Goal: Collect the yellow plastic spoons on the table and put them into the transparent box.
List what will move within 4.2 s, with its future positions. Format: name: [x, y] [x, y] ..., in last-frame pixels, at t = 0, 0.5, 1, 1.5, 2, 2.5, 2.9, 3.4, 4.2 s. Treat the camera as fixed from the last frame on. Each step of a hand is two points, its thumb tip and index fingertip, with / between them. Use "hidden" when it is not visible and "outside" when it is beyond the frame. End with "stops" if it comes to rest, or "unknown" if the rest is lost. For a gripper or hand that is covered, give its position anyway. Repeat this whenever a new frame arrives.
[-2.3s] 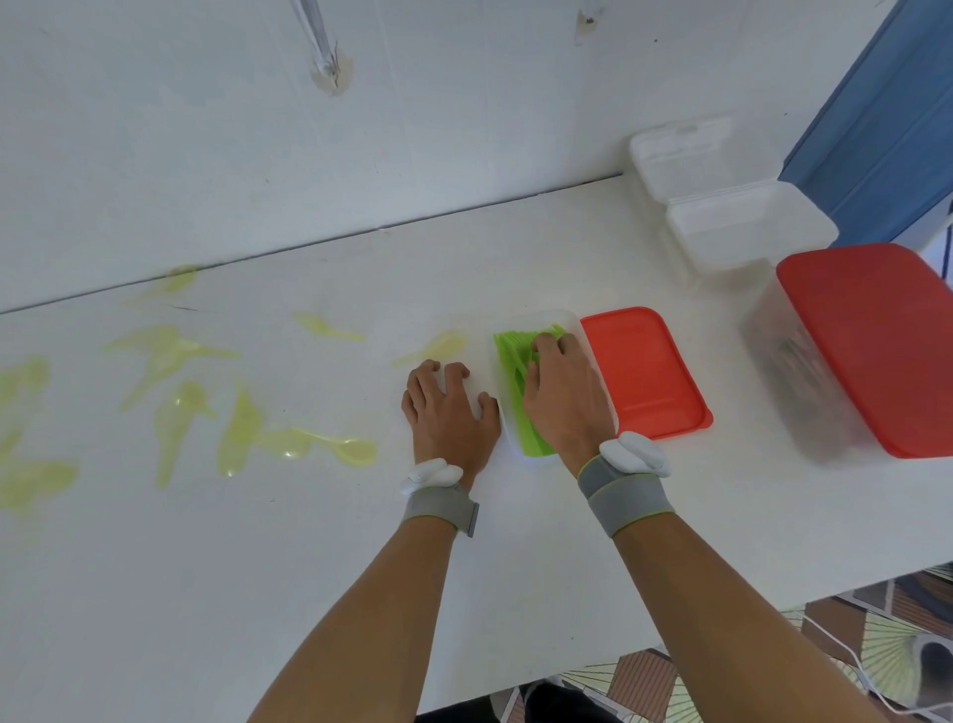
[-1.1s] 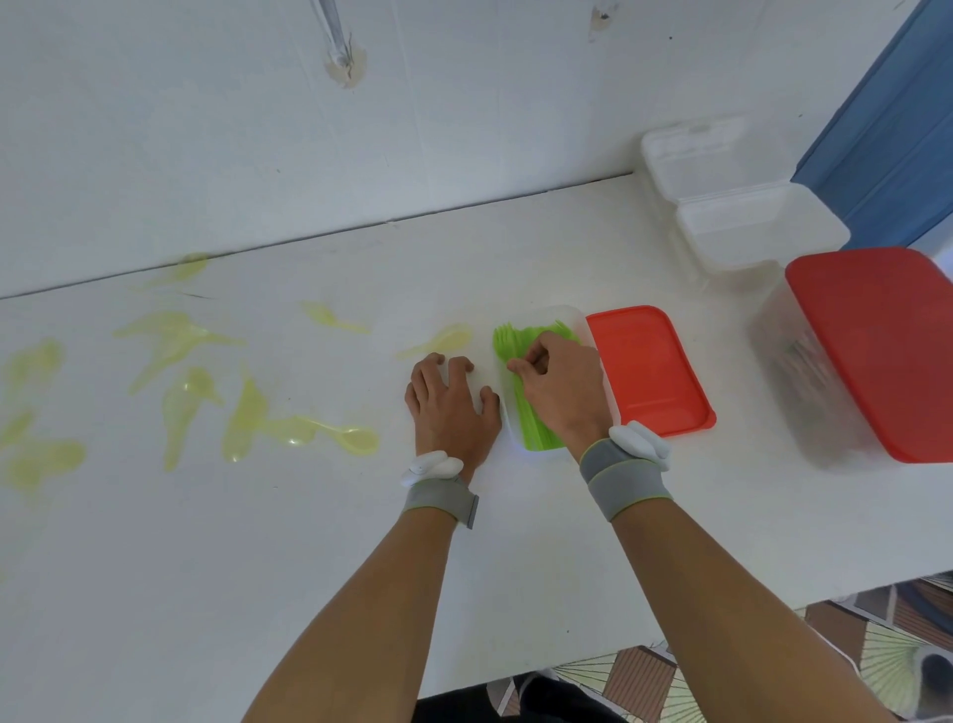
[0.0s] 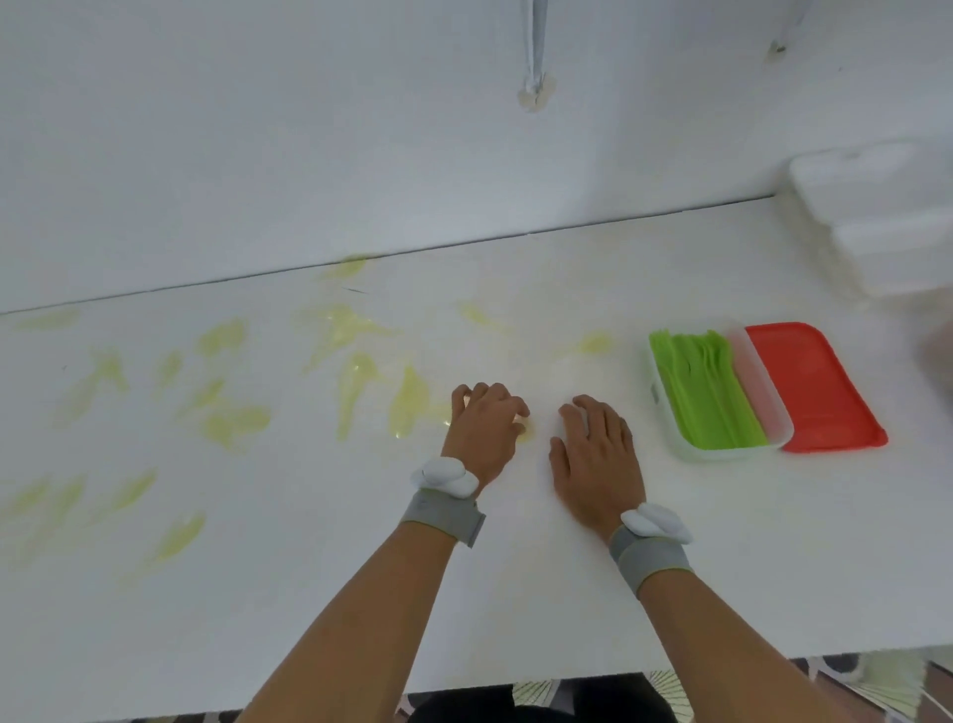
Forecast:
stack of yellow plastic spoons: hidden hidden hidden hidden [575, 358] [544, 378] [526, 378] [505, 363] [510, 373]
left hand: [516, 418]/[524, 411] [587, 322]/[587, 327] [600, 329]/[598, 331] [595, 338]/[596, 328] [564, 336]/[566, 339] [524, 363]/[527, 361] [500, 369]/[501, 367] [476, 362]/[483, 366] [492, 361]/[491, 356]
right hand: [561, 443]/[570, 421] [578, 422]/[587, 400] [576, 423]/[589, 397] [576, 422]/[589, 397] [578, 424]/[590, 400] [581, 432]/[561, 411] [552, 400]/[536, 395] [530, 377]/[516, 367] [521, 356]/[499, 360]

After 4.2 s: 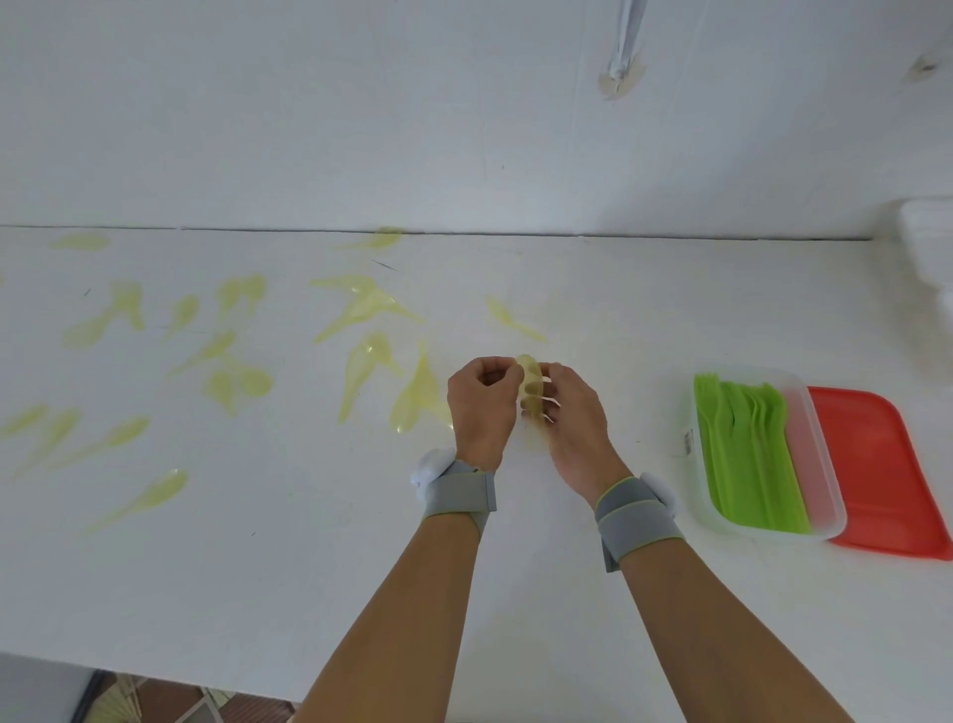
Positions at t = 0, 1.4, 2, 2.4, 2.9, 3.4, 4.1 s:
stack of yellow plastic spoons: [532, 389] [527, 409] [523, 406] [513, 404] [491, 403] [519, 388] [504, 394]
yellow plastic spoon: [436, 404] [436, 404] [436, 404] [436, 404] [436, 404] [445, 385] hidden
left hand: [514, 372]/[514, 367] [474, 375]/[481, 376] [515, 394]/[505, 395] [475, 377]/[461, 378] [409, 403]/[390, 385] [403, 372]/[432, 369] [475, 368]/[482, 363]
right hand: [547, 373]/[523, 372] [538, 371]/[509, 374] [542, 367]/[502, 368] [517, 360]/[488, 367] [494, 362]/[467, 373] [520, 348]/[493, 353] [496, 356]/[472, 367]

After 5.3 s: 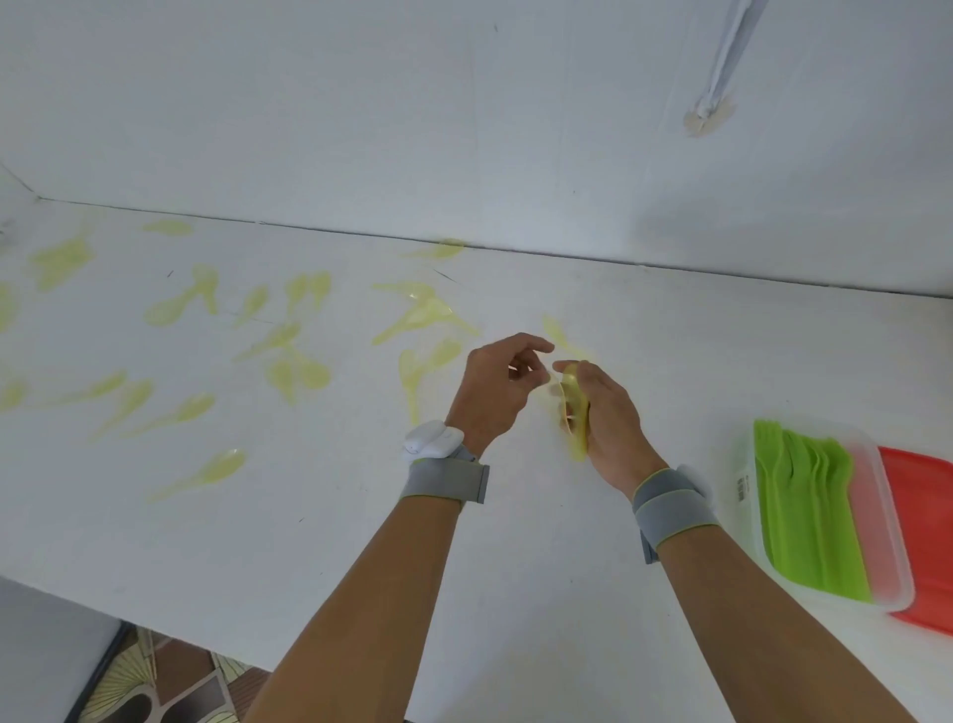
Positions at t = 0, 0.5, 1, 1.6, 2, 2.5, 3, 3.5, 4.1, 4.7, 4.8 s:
stack of yellow plastic spoons: [576, 411] [584, 406] [622, 396] [557, 401] [499, 398] [481, 399] [485, 400] [472, 368] [468, 356] [479, 365] [484, 364]
yellow plastic spoon: [557, 334] [557, 334] [569, 350] hidden hidden hidden hidden hidden hidden hidden hidden
left hand: [537, 374]/[548, 358] [568, 366]/[569, 361] [545, 323]/[548, 327] [545, 361]/[547, 365] [418, 349]/[400, 343] [385, 333]/[389, 336] [434, 344]/[429, 344] [463, 336]/[460, 340] [410, 306]/[405, 299] [424, 320]/[427, 323] [422, 308]/[425, 313]
right hand: [580, 368]/[552, 371] [588, 362]/[560, 370] [631, 361]/[607, 357] [566, 359]/[531, 360] [504, 357]/[473, 363] [491, 364]/[462, 366] [498, 366]/[467, 367] [485, 336]/[455, 339] [481, 323]/[454, 326] [493, 329]/[467, 331] [497, 329]/[471, 330]

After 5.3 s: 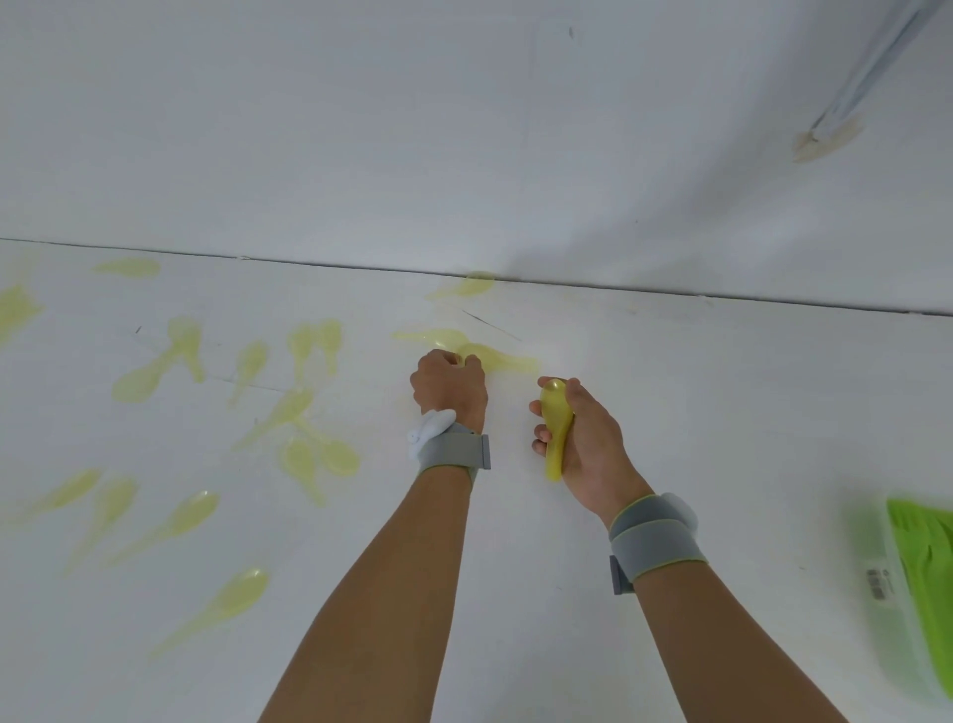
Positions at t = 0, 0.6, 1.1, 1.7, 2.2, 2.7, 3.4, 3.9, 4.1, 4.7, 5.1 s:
stack of yellow plastic spoons: [555, 426] [581, 419] [542, 473] [520, 465] [510, 430] [513, 403] [520, 370] [530, 366] [529, 370] [454, 444] [400, 477]
yellow plastic spoon: [439, 337] [439, 337] [439, 337] [439, 337] [439, 337] [466, 335] hidden hidden hidden hidden hidden
yellow plastic spoon: [471, 286] [471, 286] [471, 286] [471, 286] [471, 286] [471, 286] [471, 286] [476, 296] [498, 310] hidden hidden
left hand: [467, 358]/[459, 361] [474, 368]/[469, 375] [511, 442]/[504, 443] [500, 430]/[498, 425] [460, 373]/[459, 357] [447, 329]/[445, 333] [488, 320]/[479, 310] [451, 286]/[457, 294] [486, 320]/[487, 326] [448, 428]/[420, 429] [289, 466]/[270, 454]
right hand: [569, 382]/[536, 387] [599, 380]/[567, 379] [542, 423]/[511, 434] [526, 420]/[495, 425] [514, 389]/[486, 388] [524, 364]/[498, 362] [533, 330]/[512, 329] [542, 323]/[520, 324] [545, 330]/[523, 328] [458, 393]/[438, 390] [387, 428]/[375, 427]

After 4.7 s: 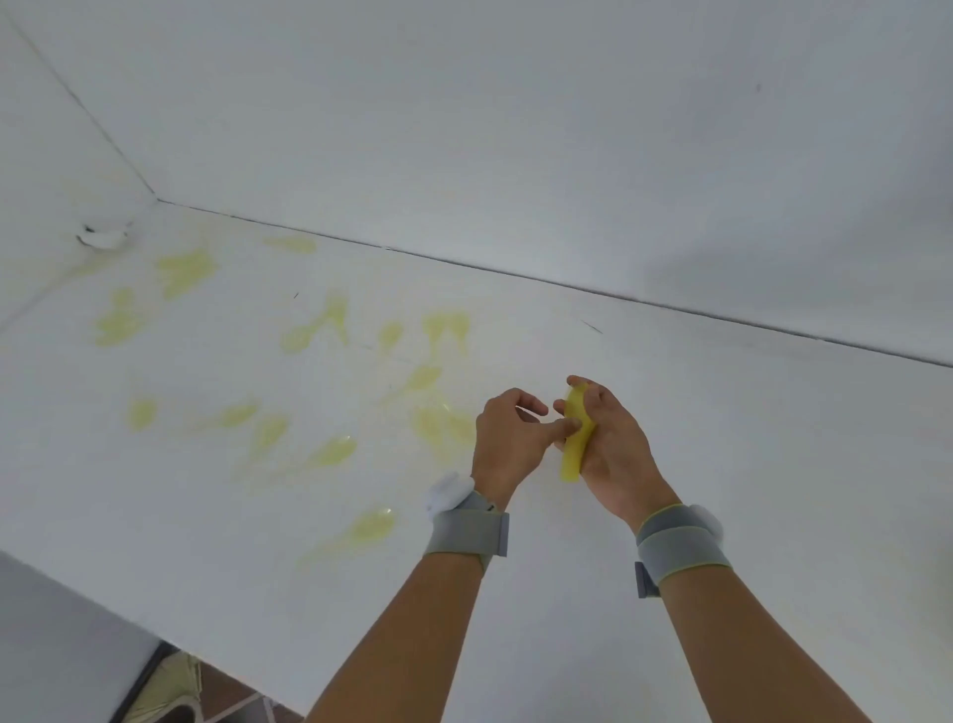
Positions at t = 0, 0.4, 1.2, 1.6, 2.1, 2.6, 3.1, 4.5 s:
stack of yellow plastic spoons: [576, 431] [521, 453] [533, 454] [544, 451] [545, 450] [518, 468] [480, 518] [397, 457]
yellow plastic spoon: [460, 428] [460, 428] [460, 428] [465, 437] [515, 425] hidden hidden hidden
left hand: [576, 415]/[546, 413] [418, 429]/[400, 417] [437, 404]/[450, 401] [459, 416]/[472, 414] [515, 413]/[514, 413] [510, 437]/[490, 435] [354, 532]/[358, 521] [389, 426]/[386, 430]
right hand: [587, 386]/[565, 381] [517, 407]/[504, 405] [530, 408]/[518, 405] [544, 407]/[530, 403] [552, 407]/[534, 404] [526, 422]/[510, 416] [473, 471]/[460, 470] [415, 415]/[398, 408]

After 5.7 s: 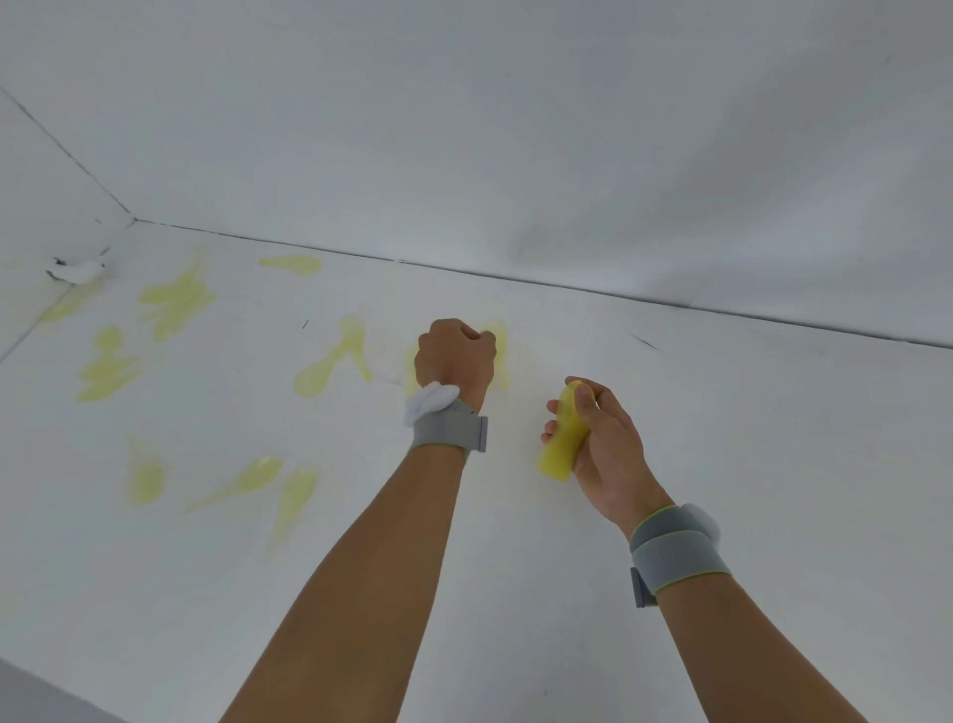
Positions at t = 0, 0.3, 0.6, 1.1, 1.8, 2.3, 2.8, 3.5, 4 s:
stack of yellow plastic spoons: [566, 431] [567, 421] [565, 425] [547, 429] [541, 416] [505, 439] [471, 426] [460, 425] [526, 458]
yellow plastic spoon: [497, 346] [497, 353] [499, 352] [464, 354] [464, 348] hidden hidden hidden hidden
yellow plastic spoon: [416, 365] [416, 365] [416, 365] [416, 365] [416, 365] [416, 365] [412, 356] [455, 397] hidden
left hand: [483, 338]/[486, 353] [487, 351]/[476, 362] [486, 343]/[479, 360] [438, 350]/[439, 374] [449, 342]/[444, 348] [499, 407]/[493, 413] [406, 348]/[400, 348] [436, 390]/[439, 390] [532, 411]/[518, 406]
right hand: [577, 387]/[562, 382] [578, 377]/[564, 373] [575, 381]/[561, 377] [557, 385]/[543, 382] [549, 373]/[536, 370] [518, 395]/[500, 392] [472, 385]/[465, 377] [466, 384]/[459, 376] [542, 419]/[541, 400]

